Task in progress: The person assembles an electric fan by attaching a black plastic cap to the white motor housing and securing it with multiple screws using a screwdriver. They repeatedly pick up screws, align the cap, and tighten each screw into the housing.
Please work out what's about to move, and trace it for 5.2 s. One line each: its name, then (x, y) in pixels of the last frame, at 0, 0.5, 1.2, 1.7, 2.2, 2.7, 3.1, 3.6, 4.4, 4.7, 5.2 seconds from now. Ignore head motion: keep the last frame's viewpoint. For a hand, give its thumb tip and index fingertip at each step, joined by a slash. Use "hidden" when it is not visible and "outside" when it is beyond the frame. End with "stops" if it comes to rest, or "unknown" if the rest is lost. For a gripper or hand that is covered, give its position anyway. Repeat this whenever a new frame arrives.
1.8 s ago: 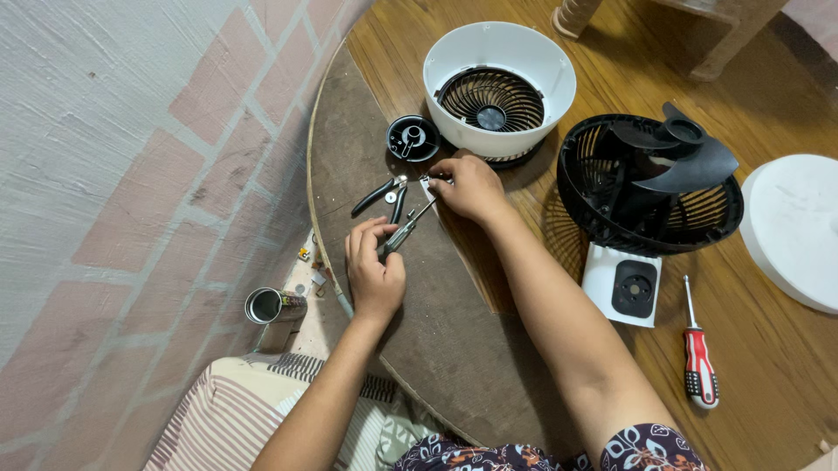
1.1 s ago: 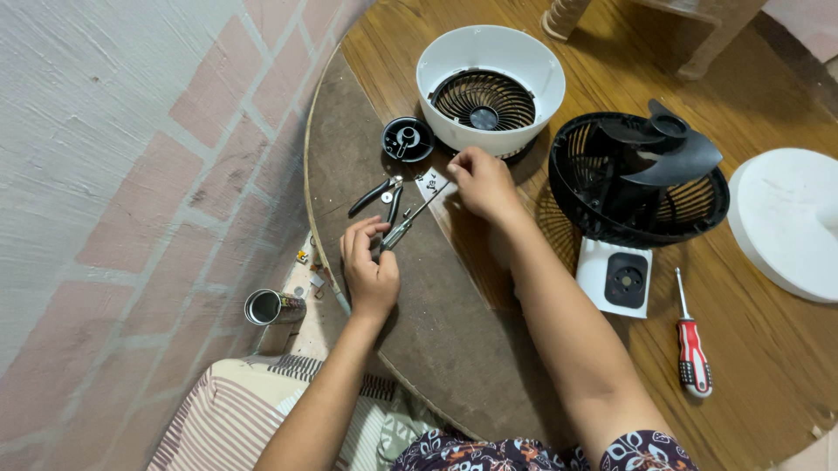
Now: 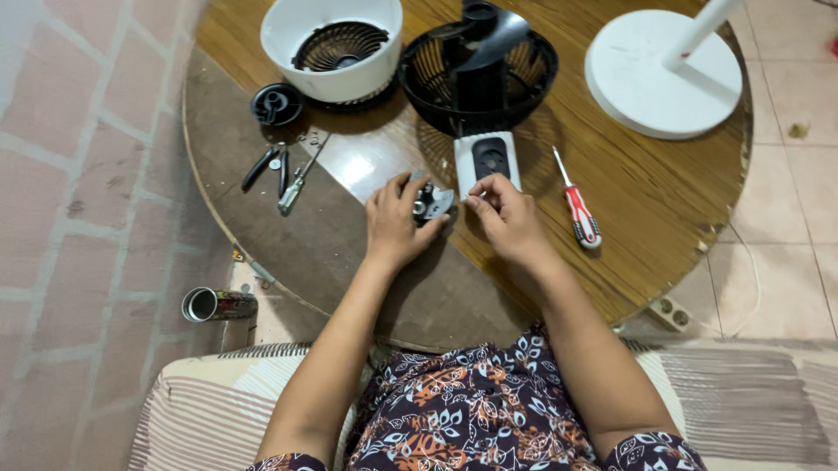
black plastic cap with small metal motor: (429, 200) (419, 215) (446, 234) (454, 238) (464, 245) (474, 242) (445, 226) (411, 196) stops
red and white handled screwdriver: (579, 207) (579, 207) (579, 207) (579, 207) (579, 207) (579, 207) (567, 200) (554, 191) (476, 210) stops
small metal screw: (465, 199) (456, 217) (458, 227) hidden hidden hidden hidden hidden (410, 186) stops
left hand: (443, 219)/(424, 177) (397, 188)/(422, 211) (458, 258)/(444, 217) (458, 260)/(453, 215) (465, 268)/(468, 222) (484, 264)/(484, 225) (456, 241)/(448, 207) (426, 204)/(408, 181) (428, 208)/(405, 184) (427, 207)/(404, 183) (415, 202)/(407, 189)
right hand: (472, 199)/(475, 194) (461, 219)/(466, 213) (467, 231)/(466, 228) (468, 230)/(481, 223) (482, 234)/(487, 221) (489, 229)/(488, 217) (558, 199)/(576, 191) (546, 197)/(556, 180) (486, 224)/(475, 202) stops

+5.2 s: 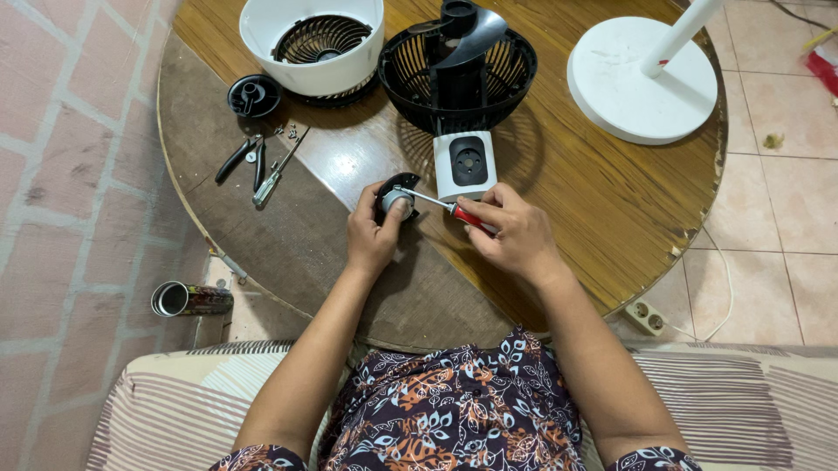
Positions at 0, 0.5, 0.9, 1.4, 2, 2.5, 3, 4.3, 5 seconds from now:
black plastic cap with small metal motor: (398, 199) (403, 210) (402, 212) (404, 215) (405, 215) (392, 221) (421, 234) (425, 241) (426, 243)
left hand: (402, 201)/(395, 188) (389, 196)/(396, 199) (391, 197)/(397, 203) (391, 197)/(398, 208) (391, 196)/(396, 214) (373, 199)/(380, 216) (406, 214)/(405, 225) (409, 211)/(417, 231) (421, 217)/(419, 235)
right hand: (472, 227)/(462, 207) (471, 233)/(454, 210) (473, 235)/(454, 210) (475, 231)/(454, 212) (481, 224)/(458, 213) (479, 234)/(470, 200) (433, 226)/(450, 210) (442, 228)/(448, 208) (450, 230)/(450, 211)

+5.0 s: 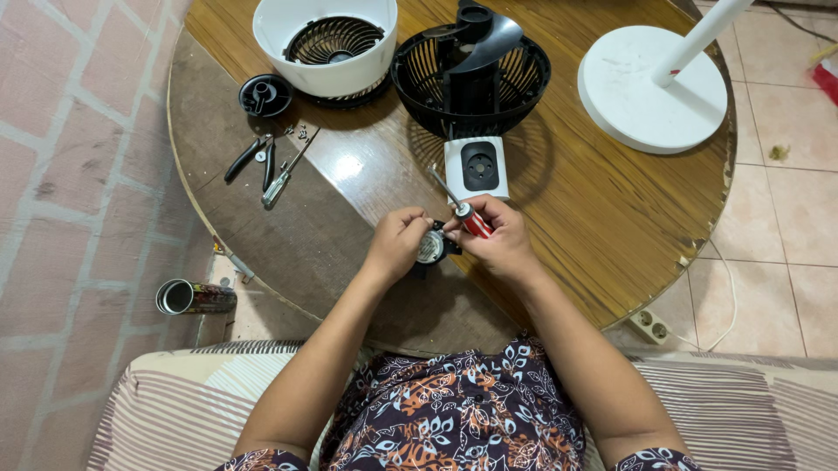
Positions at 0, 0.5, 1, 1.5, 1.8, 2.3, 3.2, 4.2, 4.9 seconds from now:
black plastic cap with small metal motor: (432, 245) (433, 243) (430, 247) (391, 207) (388, 206) (390, 207) (397, 200) (410, 192) (414, 199)
red and white handled screwdriver: (469, 216) (468, 217) (459, 218) (462, 217) (452, 228) (449, 226) (460, 232) (470, 223) (476, 222)
left hand: (428, 219)/(425, 236) (438, 226)/(422, 230) (434, 229)/(427, 239) (380, 193)/(377, 201) (375, 189)/(372, 198) (382, 190)/(379, 201) (399, 198)/(394, 197) (410, 191)/(403, 195) (420, 215)/(406, 196)
right hand: (457, 233)/(458, 213) (454, 236)/(457, 214) (447, 238)/(453, 212) (460, 232)/(459, 196) (461, 241)/(445, 213) (456, 238)/(440, 214) (464, 249)/(470, 216) (471, 235)/(475, 221) (480, 240)/(481, 218)

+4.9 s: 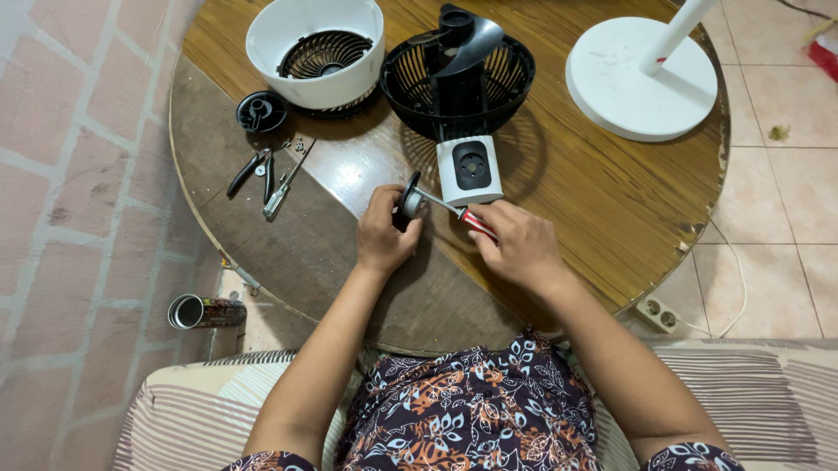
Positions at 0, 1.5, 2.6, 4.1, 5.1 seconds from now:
red and white handled screwdriver: (471, 218) (460, 223) (459, 231) (451, 234) (458, 236)
left hand: (417, 215)/(401, 198) (411, 207)/(397, 179) (409, 209)/(395, 182) (404, 209)/(391, 189) (416, 212)/(402, 193)
right hand: (477, 236)/(476, 214) (469, 239)/(474, 222) (467, 236)/(455, 230) (453, 247)/(453, 218) (456, 242)/(455, 215)

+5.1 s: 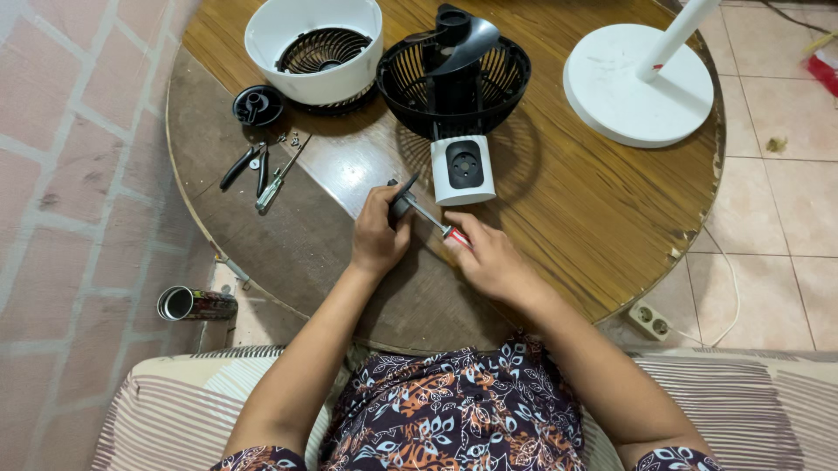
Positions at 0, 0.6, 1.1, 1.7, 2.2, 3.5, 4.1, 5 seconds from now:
black plastic cap with small metal motor: (401, 200) (400, 199) (400, 198) (413, 187) (431, 183) (460, 241) (465, 223) (464, 211)
red and white handled screwdriver: (452, 235) (450, 240) (456, 250) (564, 229) (615, 219) (611, 226) stops
left hand: (411, 210)/(397, 190) (409, 207)/(397, 190) (410, 209)/(397, 191) (422, 197)/(409, 175) (444, 193)/(431, 171) (453, 267)/(441, 238) (438, 228)/(435, 219) (440, 214)/(429, 213)
right hand: (450, 241)/(450, 214) (448, 249)/(440, 225) (454, 239)/(442, 245) (565, 239)/(565, 211) (612, 227)/(630, 205) (483, 230)/(476, 236) (491, 227)/(492, 215) (493, 213)/(495, 207)

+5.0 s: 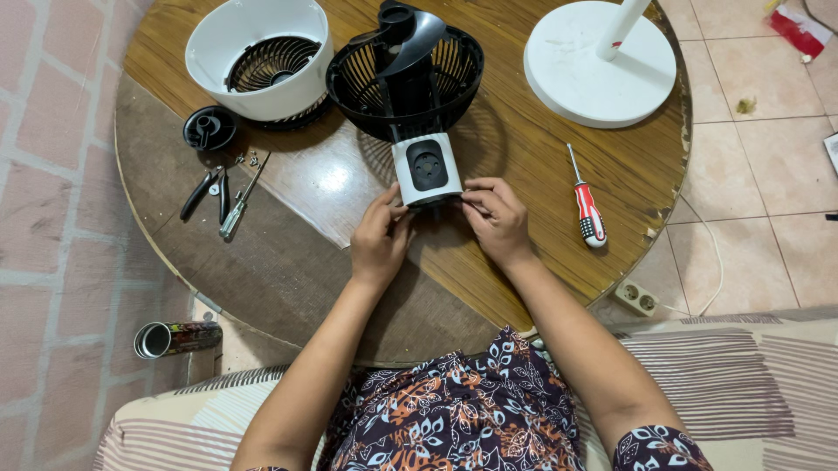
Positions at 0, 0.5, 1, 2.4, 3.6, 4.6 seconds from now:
fan head with black grille, blades and white motor housing: (410, 101) (411, 98) (411, 96) (410, 104) (430, 96) (430, 96)
left hand: (410, 212)/(398, 213) (407, 204)/(396, 195) (417, 211)/(397, 157) (405, 212)/(384, 173) (216, 216)/(212, 210) (260, 200)/(285, 199)
right hand: (464, 204)/(465, 197) (465, 192)/(467, 182) (460, 193)/(456, 168) (454, 207)/(465, 177) (223, 156)/(226, 146) (277, 200)/(275, 193)

